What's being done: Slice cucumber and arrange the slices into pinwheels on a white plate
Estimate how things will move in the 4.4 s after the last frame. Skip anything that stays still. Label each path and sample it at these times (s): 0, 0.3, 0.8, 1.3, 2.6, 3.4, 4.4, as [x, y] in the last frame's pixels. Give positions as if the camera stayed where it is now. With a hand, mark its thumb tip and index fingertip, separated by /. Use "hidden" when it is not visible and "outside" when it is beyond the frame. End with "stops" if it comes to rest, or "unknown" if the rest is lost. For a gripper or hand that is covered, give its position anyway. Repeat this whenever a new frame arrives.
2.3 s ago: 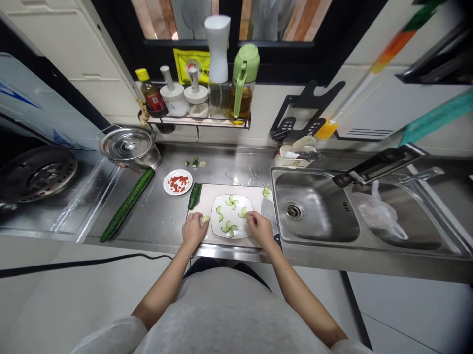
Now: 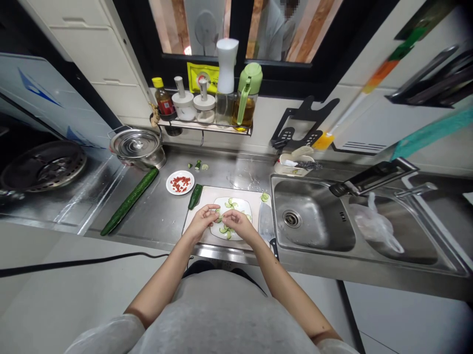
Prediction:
left hand: [221, 213]/[219, 208] [221, 214]/[220, 208] [218, 217]/[214, 214] [215, 215]/[213, 212] [212, 213]/[213, 212] [213, 213]/[213, 214] [186, 199]/[187, 198]
right hand: [222, 218]/[224, 217] [223, 217]/[227, 221] [220, 217]/[226, 220] [220, 214]/[223, 215] [225, 212]/[225, 212] [225, 209]/[224, 211] [255, 216]/[254, 220]

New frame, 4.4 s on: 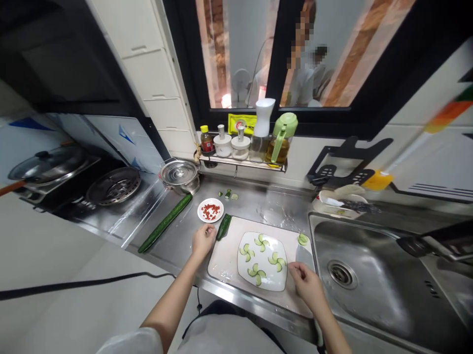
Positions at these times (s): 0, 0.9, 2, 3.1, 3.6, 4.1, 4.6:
small red chili piece: hidden hidden [210, 213] [262, 228] [263, 236] [260, 242] [261, 242]
left hand: [213, 230]/[214, 229] [210, 204]/[212, 204] [212, 207]/[210, 207] [263, 230]/[260, 225] [259, 234]/[260, 228] [258, 240]/[259, 237] [258, 241]/[259, 238]
right hand: [289, 264]/[287, 268] [279, 260]/[278, 266] [274, 261]/[273, 266] [267, 233]/[264, 232] [267, 237]/[265, 239] [263, 242]/[263, 245] [264, 242]/[263, 244]

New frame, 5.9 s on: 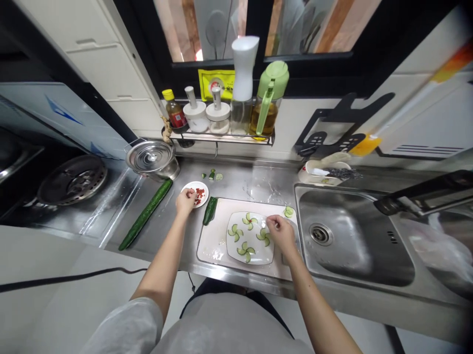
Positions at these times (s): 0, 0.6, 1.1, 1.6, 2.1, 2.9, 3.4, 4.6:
small red chili piece: hidden hidden [188, 191] [216, 195] [249, 214] [257, 221] [262, 233] [264, 235]
left hand: [196, 193]/[195, 193] [189, 189]/[188, 190] [188, 189]/[188, 190] [216, 194]/[214, 195] [247, 214]/[248, 215] [255, 225]/[258, 222] [259, 234]/[260, 233] [261, 235]/[262, 236]
right hand: [269, 220]/[267, 223] [267, 223]/[266, 225] [267, 225]/[265, 227] [265, 226]/[262, 228] [265, 224]/[262, 224] [271, 230]/[270, 232] [269, 237]/[267, 239] [268, 236]/[267, 238]

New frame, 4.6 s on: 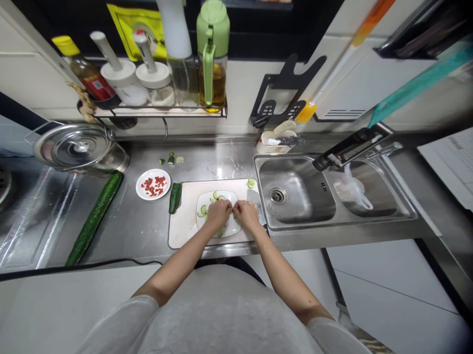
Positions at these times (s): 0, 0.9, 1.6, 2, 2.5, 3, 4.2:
small red chili piece: hidden hidden hidden hidden hidden [158, 180] [199, 204]
left hand: [230, 208]/[230, 209] [231, 207]/[231, 207] [222, 197]/[222, 196] [184, 185]/[185, 185] [151, 182]/[152, 183] [159, 183]/[160, 184] [201, 206]/[198, 202]
right hand: [236, 208]/[235, 209] [244, 206]/[242, 206] [242, 204]/[240, 204] [238, 201]/[237, 202] [240, 199]/[240, 199] [240, 200]/[240, 200] [218, 209]/[217, 208]

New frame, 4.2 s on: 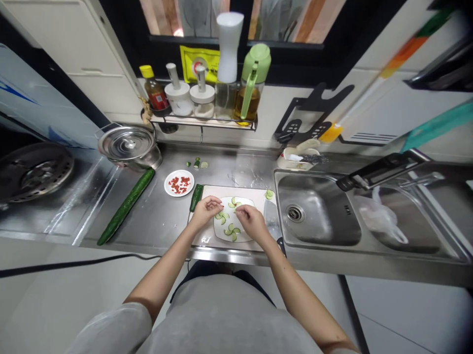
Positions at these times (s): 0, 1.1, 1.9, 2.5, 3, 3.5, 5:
small red chili piece: [222, 205] [227, 224] [232, 228] stops
left hand: [223, 207]/[220, 203] [227, 225]/[228, 221] [230, 230]/[231, 227] [229, 227]/[230, 225] [225, 213]/[226, 212] [194, 193]/[194, 192] [196, 187]/[195, 187]
right hand: [239, 212]/[236, 212] [237, 227]/[237, 231] [235, 230]/[236, 232] [240, 227]/[239, 229] [243, 223]/[242, 225] [244, 219]/[243, 222] [249, 218]/[247, 221]

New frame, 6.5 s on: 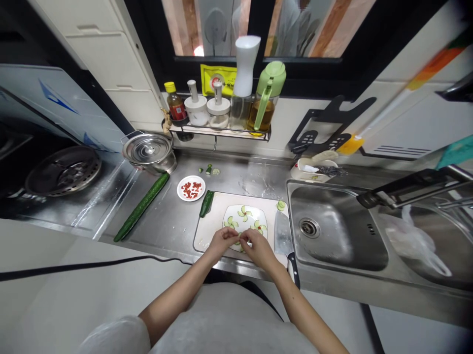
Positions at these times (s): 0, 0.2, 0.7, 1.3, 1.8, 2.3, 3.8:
small red chili piece: [239, 236] [242, 232] [232, 223] stops
left hand: [242, 237]/[237, 235] [231, 230]/[229, 230] [224, 222]/[223, 221] [228, 222]/[227, 221] [229, 222]/[227, 221] [228, 222]/[227, 222] [224, 238]/[222, 228]
right hand: [242, 239]/[242, 242] [244, 233]/[243, 236] [236, 223]/[235, 226] [234, 222]/[234, 226] [234, 223]/[235, 225] [235, 222]/[235, 225] [266, 245]/[265, 240]

